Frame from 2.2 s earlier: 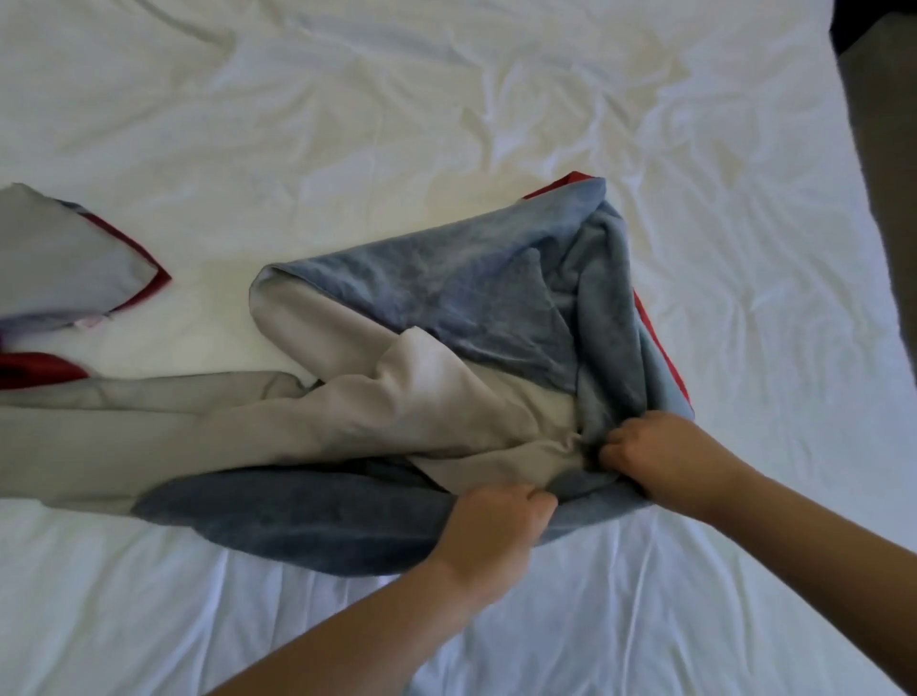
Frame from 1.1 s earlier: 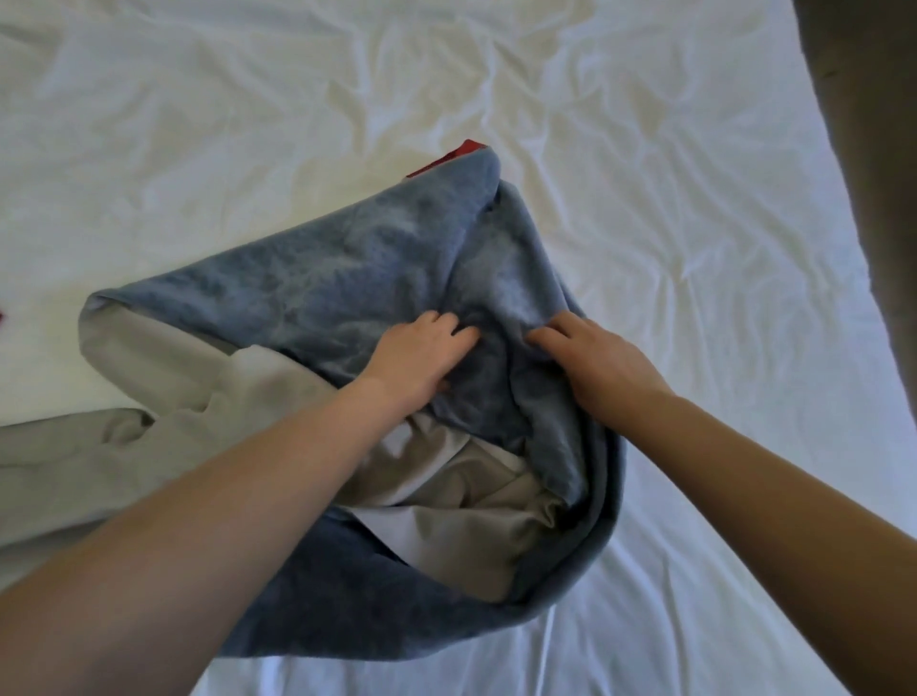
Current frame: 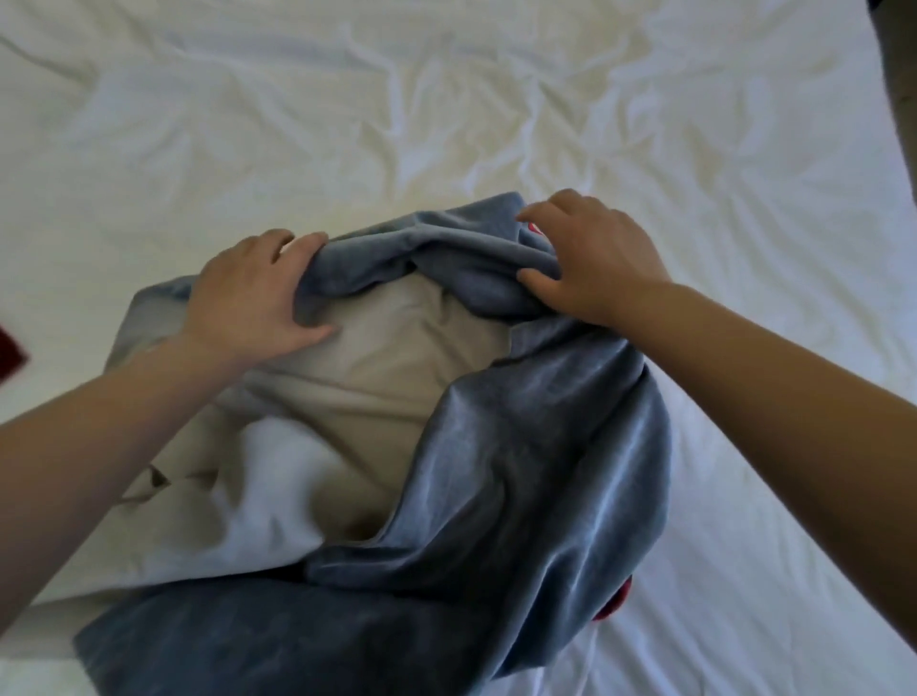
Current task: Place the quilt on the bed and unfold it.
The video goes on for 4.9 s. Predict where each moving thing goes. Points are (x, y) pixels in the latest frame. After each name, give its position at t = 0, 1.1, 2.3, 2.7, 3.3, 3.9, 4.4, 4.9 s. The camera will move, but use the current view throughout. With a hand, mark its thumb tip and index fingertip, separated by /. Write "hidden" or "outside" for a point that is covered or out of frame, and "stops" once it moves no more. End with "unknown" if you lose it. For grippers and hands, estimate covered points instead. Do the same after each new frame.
blue-grey quilt with red border: (430, 445) (423, 393) (435, 404) (380, 441) (367, 444) (627, 484) (731, 568) (692, 547)
left hand: (331, 330)/(315, 239) (350, 196)/(350, 186) (349, 538)/(335, 484) (314, 558)/(307, 543) outside outside outside outside
right hand: (522, 271)/(522, 214) (585, 199)/(564, 166) (419, 541)/(393, 471) (325, 663)/(360, 564) outside outside outside outside

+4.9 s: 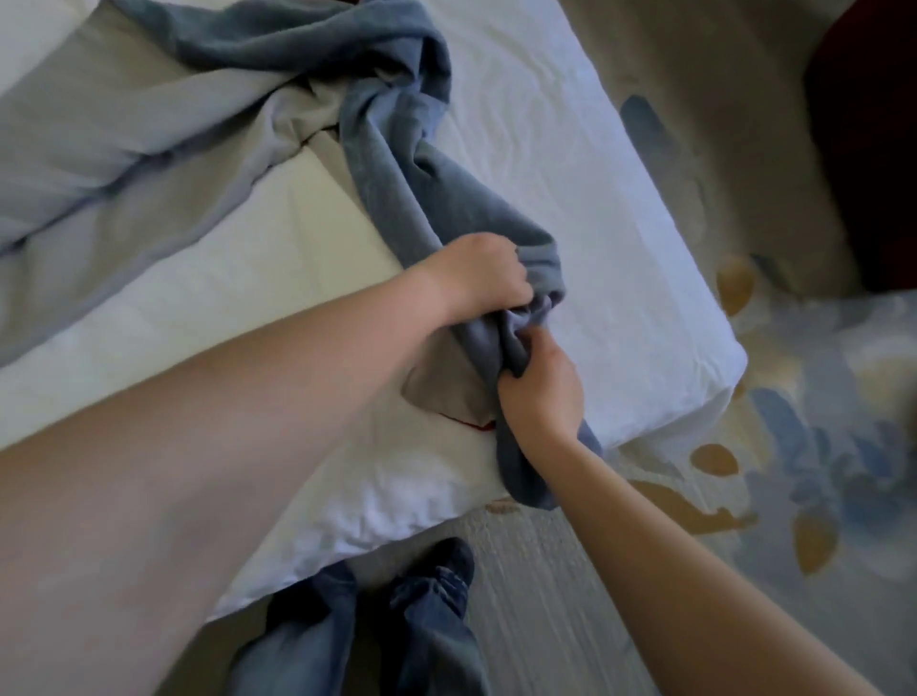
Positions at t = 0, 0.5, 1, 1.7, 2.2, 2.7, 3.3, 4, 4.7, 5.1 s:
blue-grey quilt with red border: (351, 144) (291, 117) (310, 122) (368, 109) (403, 108) (414, 114) (461, 166) (503, 195) (370, 96) (331, 94)
left hand: (510, 300)/(500, 290) (206, 277)/(211, 283) (364, 337)/(434, 327) (544, 152)/(535, 138) (545, 126)/(548, 99) (551, 203)/(589, 195) (527, 100)/(536, 85) (601, 131)/(599, 121) (217, 158)/(206, 111) (175, 217)/(176, 211)
right hand: (513, 358)/(512, 339) (256, 380)/(262, 344) (376, 398)/(456, 381) (622, 179)/(608, 159) (612, 153)/(635, 119) (599, 242)/(609, 221) (597, 189)/(609, 186) (701, 217)/(714, 209) (375, 173)/(385, 139) (403, 229)/(397, 223)

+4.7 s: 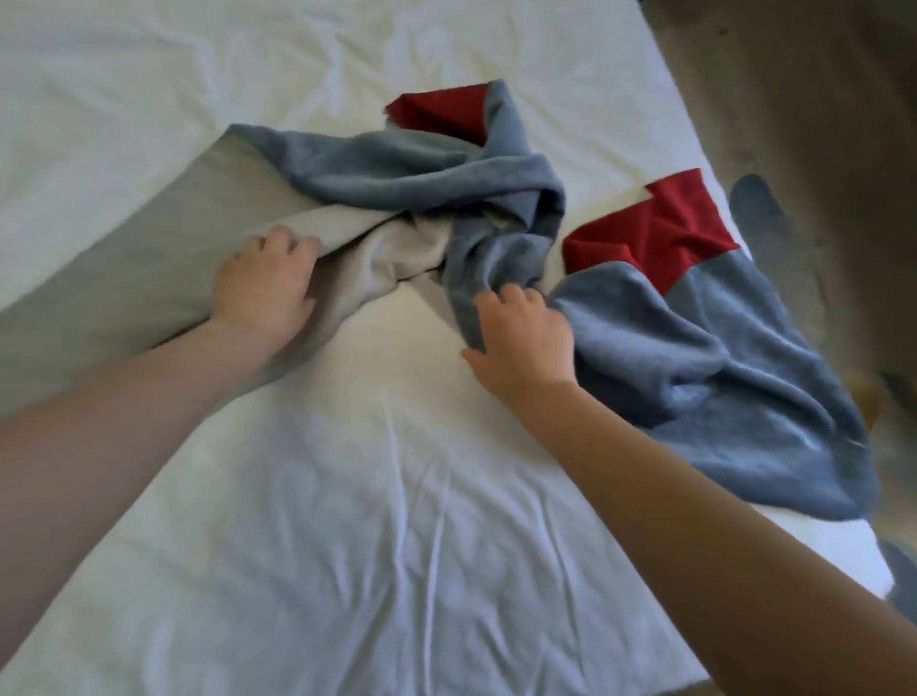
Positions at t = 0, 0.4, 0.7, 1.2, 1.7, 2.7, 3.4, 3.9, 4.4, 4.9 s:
blue-grey quilt with red border: (473, 251) (432, 249) (400, 257) (448, 308) (458, 314) (300, 366) (314, 380) (285, 449) (376, 429) (391, 422)
left hand: (310, 299)/(306, 253) (262, 352)/(263, 342) (260, 336)/(267, 323) (446, 225)/(461, 201) (441, 271)/(447, 271) (216, 475)/(246, 442) (271, 533)/(282, 529) outside (410, 324)/(425, 331) (391, 302)/(401, 313)
right hand: (467, 340)/(483, 301) (489, 399)/(482, 385) (470, 438)/(470, 427) (477, 229)/(512, 215) (493, 293)/(481, 284) (353, 497)/(346, 453) (390, 593)/(367, 570) outside (502, 353)/(486, 348) (509, 355)/(503, 350)

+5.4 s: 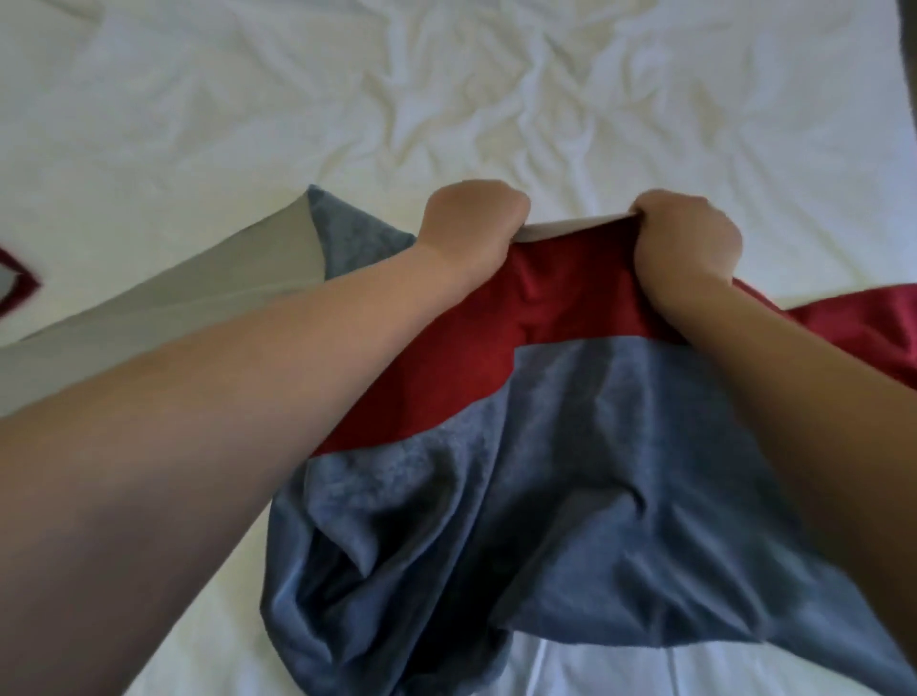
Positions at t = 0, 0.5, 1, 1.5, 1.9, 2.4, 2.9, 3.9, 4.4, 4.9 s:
blue-grey quilt with red border: (516, 416) (455, 440) (392, 451) (345, 428) (325, 413) (254, 453) (174, 530) (173, 532) (185, 543) (256, 502)
left hand: (495, 214)/(499, 217) (323, 207)/(313, 205) (280, 343)/(272, 310) (210, 378)/(214, 375) (147, 307)/(154, 266) (33, 414)/(64, 417) (8, 553)/(44, 495) outside (135, 479)/(159, 468) (244, 389)/(264, 390)
right hand: (665, 229)/(643, 221) (481, 211)/(457, 173) (314, 315)/(366, 326) (288, 300)/(320, 278) (328, 301)/(336, 282) (282, 399)/(276, 380) (219, 624)/(207, 595) outside (243, 475)/(257, 432) (343, 436)/(353, 413)

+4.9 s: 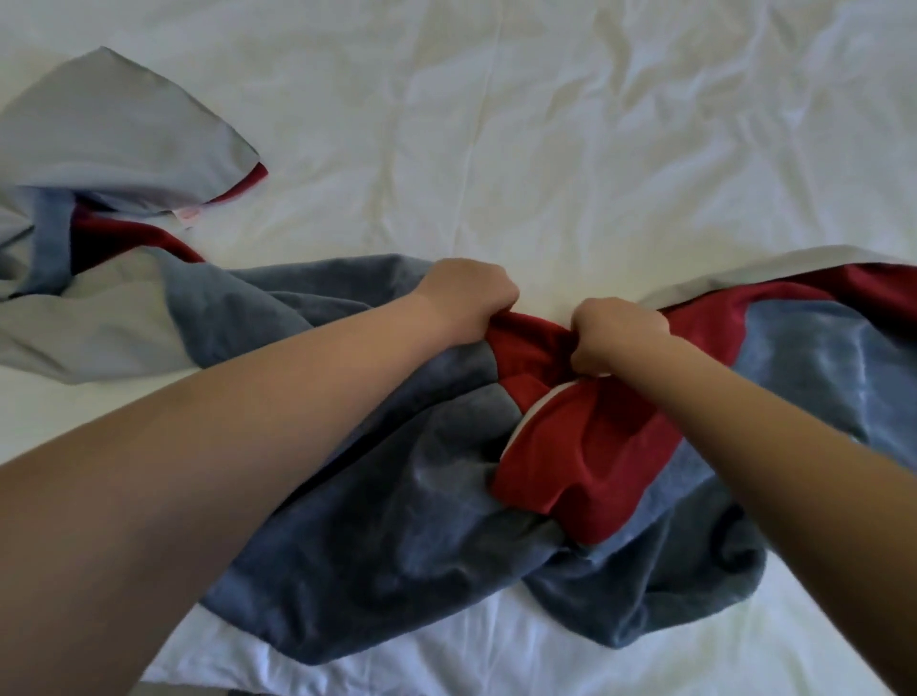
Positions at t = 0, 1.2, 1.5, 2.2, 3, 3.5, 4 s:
blue-grey quilt with red border: (480, 416) (376, 310) (410, 330) (432, 295) (405, 274) (258, 280) (67, 260)
left hand: (487, 303)/(494, 308) (378, 141)/(414, 121) (491, 232)/(500, 236) (291, 117)/(301, 120) (253, 99)/(222, 76) (20, 199)/outside outside
right hand: (584, 359)/(582, 340) (457, 209)/(483, 169) (514, 297)/(486, 274) (605, 140)/(600, 135) (439, 102)/(454, 73) (106, 139)/(132, 125) outside

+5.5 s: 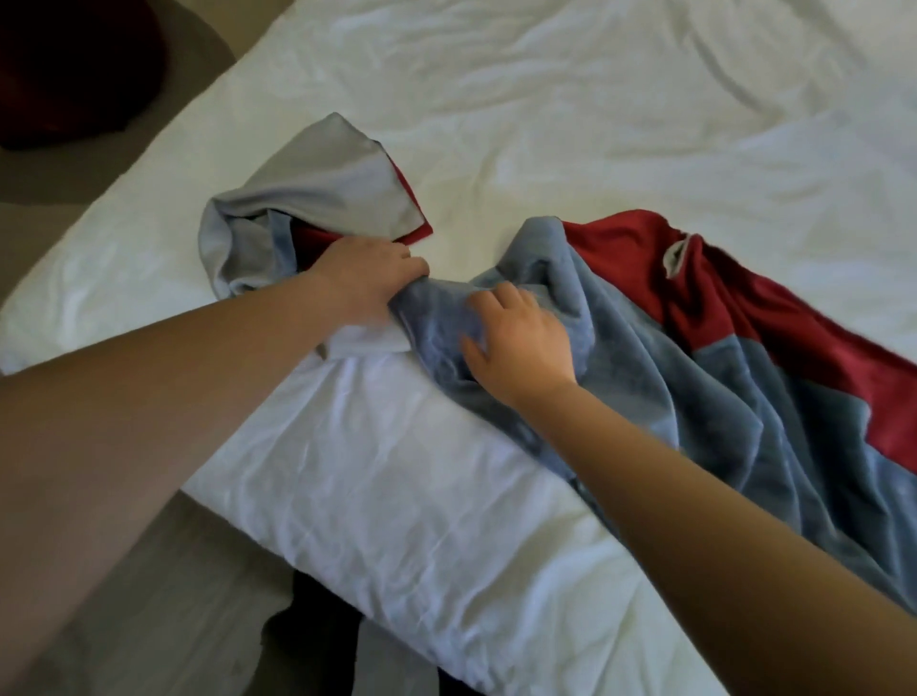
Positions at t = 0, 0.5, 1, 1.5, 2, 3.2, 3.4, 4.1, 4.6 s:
blue-grey quilt with red border: (616, 352) (483, 294) (324, 251) (434, 278) (499, 328) (294, 374) (301, 360) (292, 328) (252, 294)
left hand: (400, 303)/(421, 277) (245, 207)/(264, 185) (76, 203)/(91, 174) (210, 224)/(239, 202) (282, 341)/(284, 343) (83, 324)/(113, 311) (105, 264)/(125, 256) (167, 145)/(195, 129) (38, 224)/(43, 206)
right hand: (465, 327)/(474, 305) (353, 244)/(376, 214) (185, 199)/(161, 158) (358, 264)/(356, 253) (384, 389)/(373, 380) (185, 418)/(200, 408) (207, 344)/(216, 338) (268, 207)/(268, 203) (319, 166)/(324, 143)

